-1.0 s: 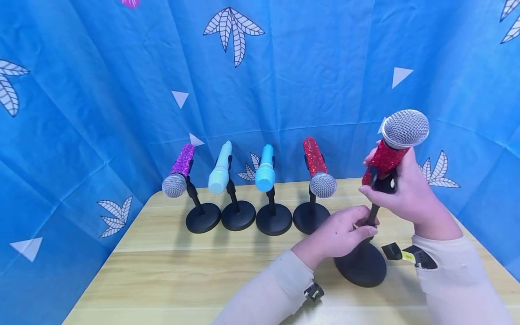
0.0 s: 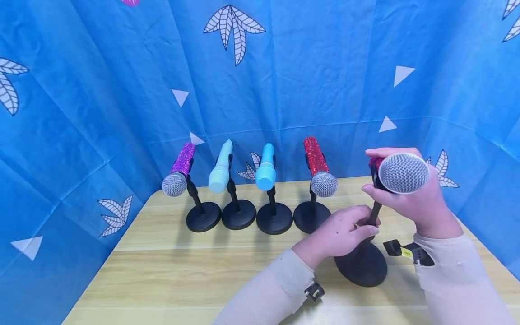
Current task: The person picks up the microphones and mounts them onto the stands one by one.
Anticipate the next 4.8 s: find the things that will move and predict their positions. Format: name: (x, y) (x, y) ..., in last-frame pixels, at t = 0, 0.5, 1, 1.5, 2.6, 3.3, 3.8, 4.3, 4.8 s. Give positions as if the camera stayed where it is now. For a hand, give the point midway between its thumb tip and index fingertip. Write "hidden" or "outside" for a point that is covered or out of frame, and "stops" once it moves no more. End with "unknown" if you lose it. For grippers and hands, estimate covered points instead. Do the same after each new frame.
red glitter microphone: (395, 171) (392, 180) (389, 180) (390, 183) (389, 184) (392, 182) (392, 181) (387, 176) (387, 176)
right hand: (365, 170) (368, 172) (364, 176) (366, 174) (365, 177) (390, 176) (373, 242) (366, 264) (367, 264)

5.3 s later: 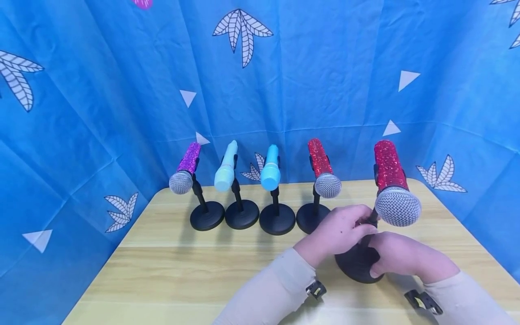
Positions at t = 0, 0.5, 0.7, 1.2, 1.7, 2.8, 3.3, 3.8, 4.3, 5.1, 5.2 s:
red glitter microphone: (392, 180) (393, 180) (393, 179) (391, 181) (390, 184) (385, 196) (384, 198) stops
right hand: (370, 267) (370, 266) (369, 266) (370, 266) (369, 267) (369, 264) (368, 263) (366, 262) stops

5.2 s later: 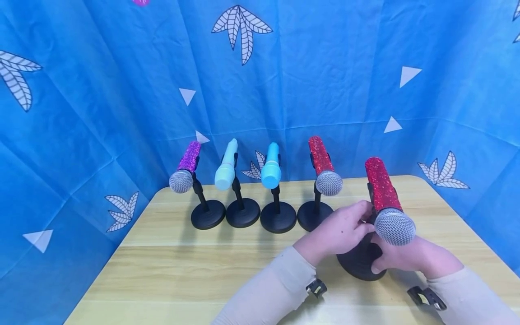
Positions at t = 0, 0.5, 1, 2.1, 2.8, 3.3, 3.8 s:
left hand: (374, 221) (374, 221) (375, 219) (375, 222) (374, 224) (354, 260) unknown
right hand: (367, 256) (368, 257) (368, 260) (368, 258) (366, 258) (371, 270) unknown

